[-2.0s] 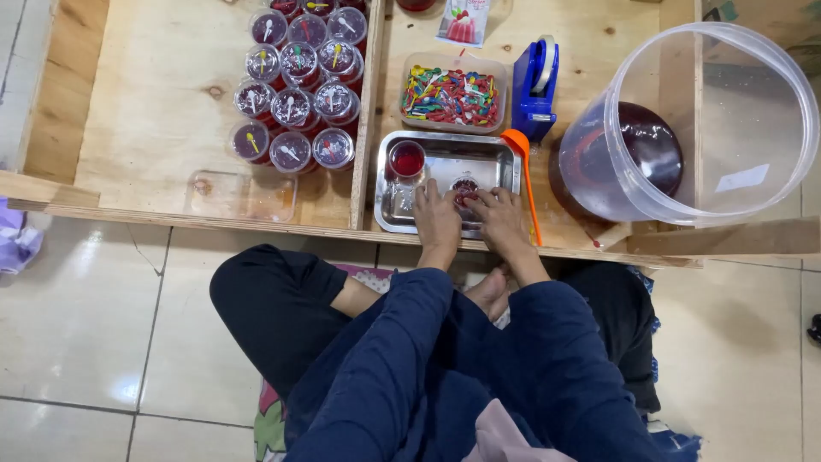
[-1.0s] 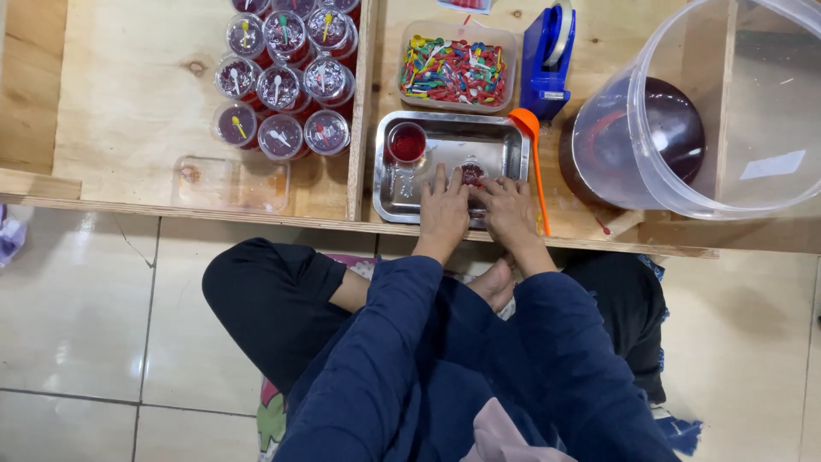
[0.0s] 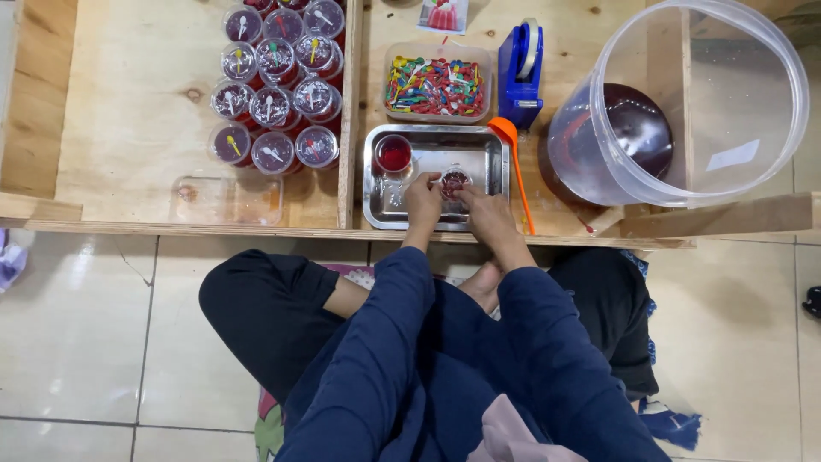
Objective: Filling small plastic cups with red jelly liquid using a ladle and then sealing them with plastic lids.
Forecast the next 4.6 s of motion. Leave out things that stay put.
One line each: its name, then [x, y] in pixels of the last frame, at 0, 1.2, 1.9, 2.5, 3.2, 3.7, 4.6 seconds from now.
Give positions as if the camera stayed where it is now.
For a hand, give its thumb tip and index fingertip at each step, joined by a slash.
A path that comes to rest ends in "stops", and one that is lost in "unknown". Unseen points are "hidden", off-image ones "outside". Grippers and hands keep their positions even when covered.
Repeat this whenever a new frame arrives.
right hand: [475, 208]/[455, 195] [448, 199]/[449, 179] [475, 190]/[474, 184] [475, 189]/[477, 190] [472, 190]/[473, 192] [461, 202]/[468, 198] [463, 180]/[470, 182]

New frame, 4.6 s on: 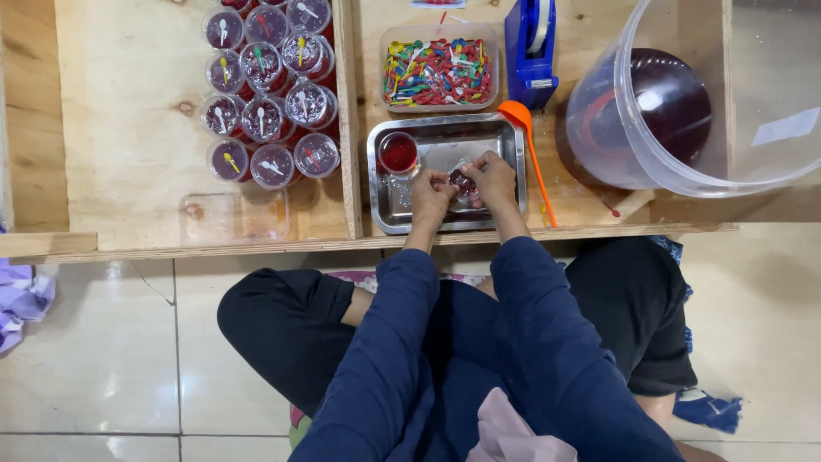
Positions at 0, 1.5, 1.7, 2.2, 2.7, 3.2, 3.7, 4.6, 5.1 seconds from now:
right hand: [465, 170]/[472, 171] [473, 171]/[480, 173] [471, 171]/[477, 175] [468, 172]/[476, 172] [467, 187]/[478, 177] [463, 181]/[470, 168] [458, 186]/[468, 168] [456, 173]/[475, 179] [454, 170]/[475, 178]

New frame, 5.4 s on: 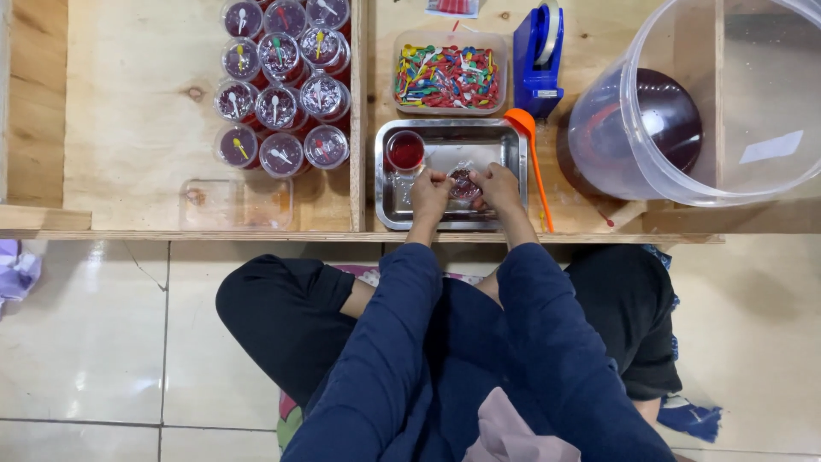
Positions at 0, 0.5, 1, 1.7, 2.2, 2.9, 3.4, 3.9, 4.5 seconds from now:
tiny white plastic spoon: hidden hidden hidden hidden hidden hidden hidden [467, 166] [458, 189]
left hand: [454, 182]/[447, 180] [450, 179]/[444, 179] [451, 181]/[445, 179] [447, 179]/[445, 172] [471, 124]/[465, 112] [449, 97]/[442, 103] [454, 104]/[457, 97] [471, 177]/[467, 172] [456, 198]/[454, 196]
right hand: [470, 175]/[478, 185] [472, 181]/[475, 184] [465, 193]/[475, 186] [478, 185]/[480, 176] [486, 120]/[485, 110] [462, 105]/[463, 104] [477, 91]/[478, 91] [469, 163]/[470, 159] [469, 193]/[466, 188]

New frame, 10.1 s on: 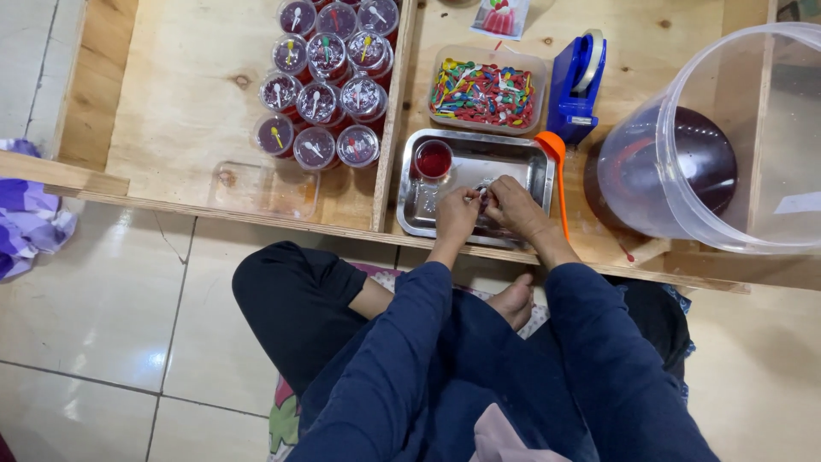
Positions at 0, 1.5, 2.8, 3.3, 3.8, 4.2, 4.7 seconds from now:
small lidded cup of red jelly: [484, 199] [481, 196] [476, 192] [478, 199] [478, 198] [435, 189] [356, 164]
tiny white plastic spoon: [482, 193] [481, 188] [475, 187] [476, 194] [476, 193] [433, 187] [355, 163]
left hand: [480, 201]/[479, 199] [483, 203]/[481, 199] [481, 193]/[466, 190] [471, 194]/[468, 187] [468, 192]/[465, 185] [426, 191]/[422, 183] [355, 171]/[345, 161]
right hand: [490, 201]/[493, 197] [484, 195]/[490, 187] [474, 191]/[491, 186] [484, 191]/[492, 185] [489, 186]/[493, 179] [448, 177]/[451, 168] [375, 167]/[376, 146]

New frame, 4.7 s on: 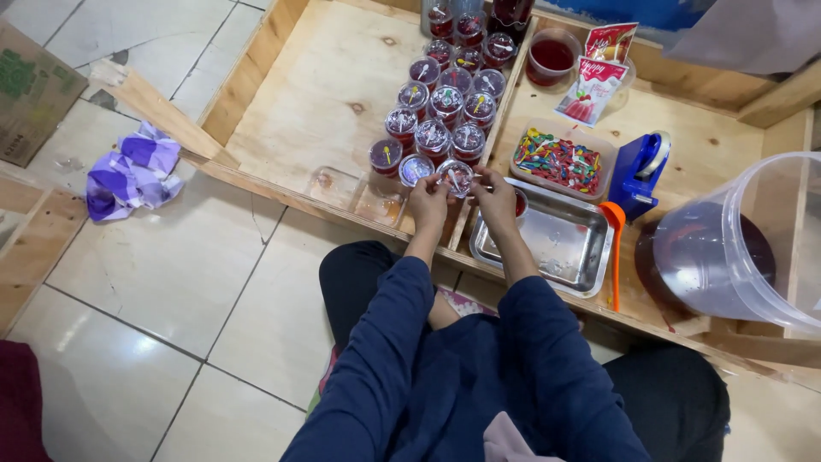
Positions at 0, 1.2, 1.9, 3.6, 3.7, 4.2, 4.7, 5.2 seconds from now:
small lidded cup of red jelly: [454, 178] [456, 154] stops
tiny white plastic spoon: [454, 177] [457, 152] stops
empty clear cup with hinged lid: hidden hidden hidden hidden outside [533, 136] [580, 214] [550, 221]
left hand: [446, 186]/[440, 177] [431, 174]/[428, 165] [418, 36]/[420, 26] outside outside [536, 151]/[515, 127] [491, 150]/[497, 144] [564, 235]/[551, 196]
right hand: [472, 184]/[476, 168] [471, 176]/[473, 163] [487, 45]/[480, 38] unknown

